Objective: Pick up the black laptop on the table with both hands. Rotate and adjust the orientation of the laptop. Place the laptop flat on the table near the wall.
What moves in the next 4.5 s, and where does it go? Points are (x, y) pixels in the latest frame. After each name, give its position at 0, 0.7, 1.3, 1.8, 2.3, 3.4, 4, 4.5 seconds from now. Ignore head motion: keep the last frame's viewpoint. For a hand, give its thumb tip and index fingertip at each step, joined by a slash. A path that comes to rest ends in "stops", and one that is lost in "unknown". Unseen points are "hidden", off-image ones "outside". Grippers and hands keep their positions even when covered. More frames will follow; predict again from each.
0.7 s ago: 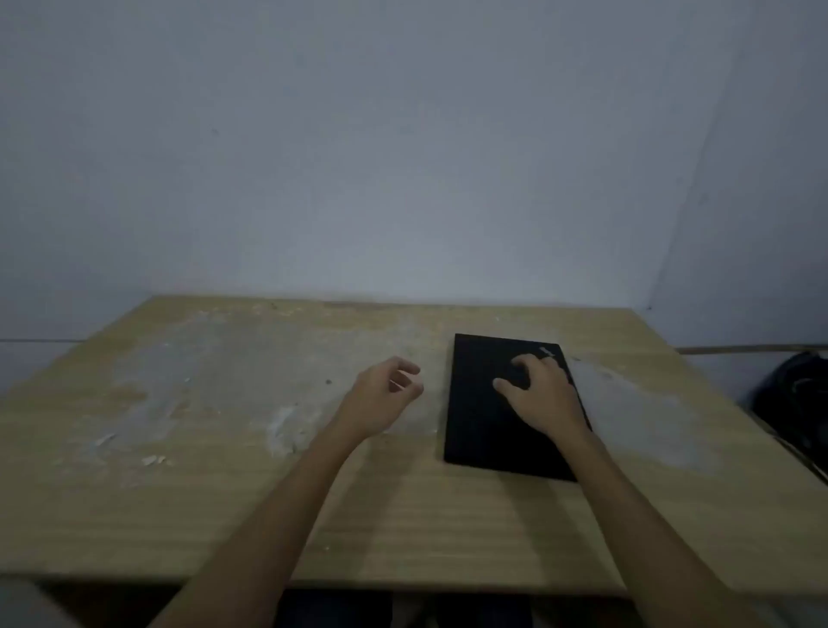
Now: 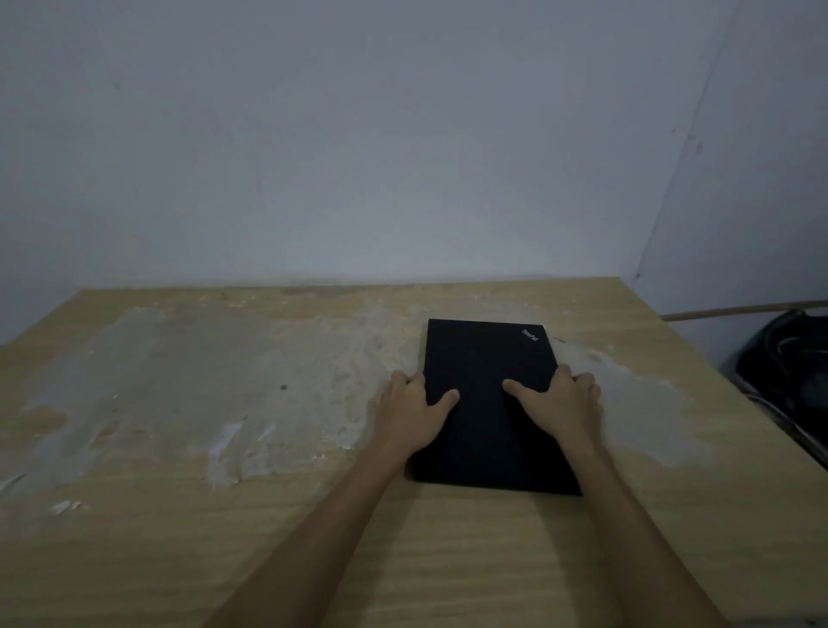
black laptop: (492, 399) (472, 377) (414, 298) (368, 285) (346, 336) (363, 331) (368, 340) (363, 332)
left hand: (455, 387)/(431, 382) (434, 368)/(424, 344) (350, 306)/(347, 313) (307, 294)/(311, 309) (260, 312)/(269, 313) (301, 294)/(292, 277) (307, 308)/(297, 312) (302, 342)/(294, 324)
right hand: (506, 381)/(554, 381) (522, 340)/(511, 343) (479, 294)/(467, 299) (448, 282)/(436, 282) (437, 263)/(433, 270) (427, 283)/(432, 278) (418, 297)/(424, 306) (423, 316)/(440, 306)

